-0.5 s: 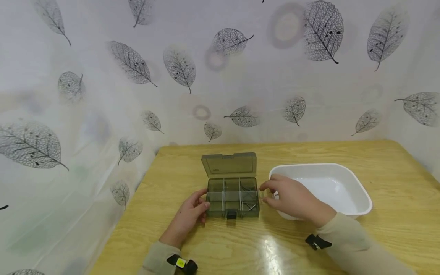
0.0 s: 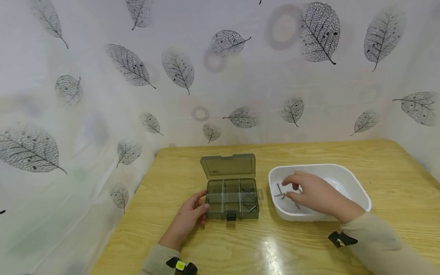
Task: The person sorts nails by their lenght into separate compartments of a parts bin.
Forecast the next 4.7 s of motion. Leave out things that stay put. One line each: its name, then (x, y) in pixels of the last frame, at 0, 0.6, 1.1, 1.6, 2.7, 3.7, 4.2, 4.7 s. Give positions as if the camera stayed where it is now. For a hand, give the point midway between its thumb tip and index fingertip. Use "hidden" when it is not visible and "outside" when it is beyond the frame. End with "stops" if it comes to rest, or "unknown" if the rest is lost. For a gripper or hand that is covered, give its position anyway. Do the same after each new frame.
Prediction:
metal nail: (304, 202) (304, 202) (305, 205) (304, 200) (247, 196) (234, 210) stops
right hand: (285, 190) (307, 198) (307, 206) (308, 200) (250, 197) (236, 197) (260, 191) (285, 189)

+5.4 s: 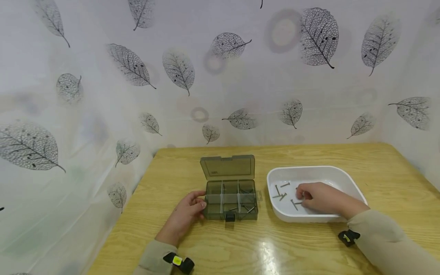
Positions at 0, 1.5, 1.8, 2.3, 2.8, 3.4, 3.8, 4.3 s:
metal nail: (298, 203) (258, 189) (243, 191) (234, 189) (233, 195) (232, 202) stops
right hand: (301, 203) (257, 191) (244, 193) (233, 191) (236, 191) (266, 188) (291, 194) (293, 206)

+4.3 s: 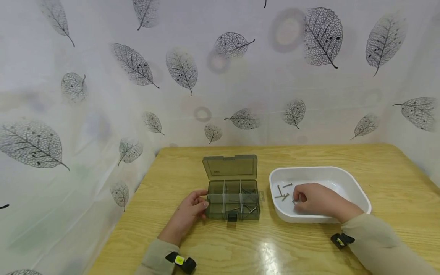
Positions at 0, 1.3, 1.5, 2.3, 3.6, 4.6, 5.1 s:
metal nail: (295, 203) (286, 190) (275, 189) (240, 188) (235, 199) stops
right hand: (295, 207) (287, 191) (276, 190) (240, 189) (255, 187) (303, 193) (302, 198)

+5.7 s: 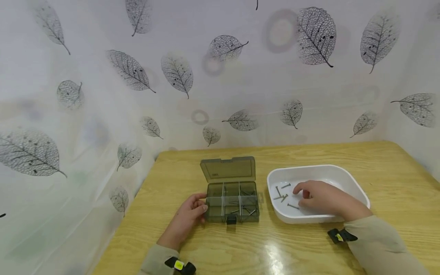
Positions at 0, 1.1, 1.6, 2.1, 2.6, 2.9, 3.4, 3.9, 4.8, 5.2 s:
metal nail: (293, 206) (293, 202) (294, 204) (295, 199) (279, 204) (278, 192) (255, 188) (224, 194) (216, 211) (216, 211)
right hand: (296, 200) (294, 204) (296, 204) (295, 201) (281, 206) (278, 193) (255, 189) (224, 195) (237, 192) (268, 190)

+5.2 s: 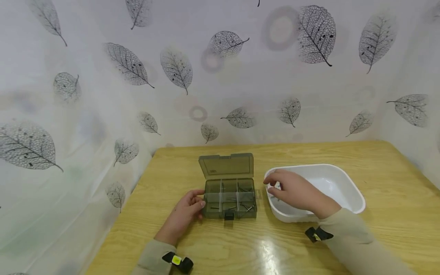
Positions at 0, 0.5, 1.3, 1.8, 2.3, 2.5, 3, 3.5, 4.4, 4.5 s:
metal nail: hidden (280, 197) (284, 201) (279, 191) (251, 187) (240, 186) (222, 186) (214, 188) (214, 192) (214, 192)
right hand: (266, 187) (281, 197) (287, 203) (278, 192) (252, 189) (242, 188) (221, 186) (213, 187) (251, 185) (258, 186)

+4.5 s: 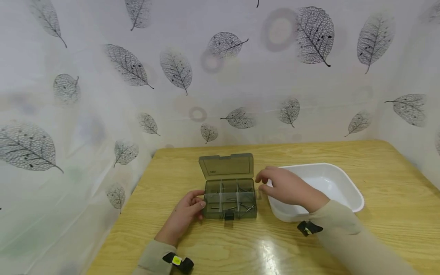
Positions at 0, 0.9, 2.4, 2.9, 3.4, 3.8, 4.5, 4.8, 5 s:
metal nail: hidden (278, 197) (255, 186) (230, 185) (214, 184) (215, 184) hidden hidden hidden
right hand: (258, 186) (280, 201) (256, 188) (231, 186) (215, 184) (215, 185) (238, 184) (253, 183) (266, 182)

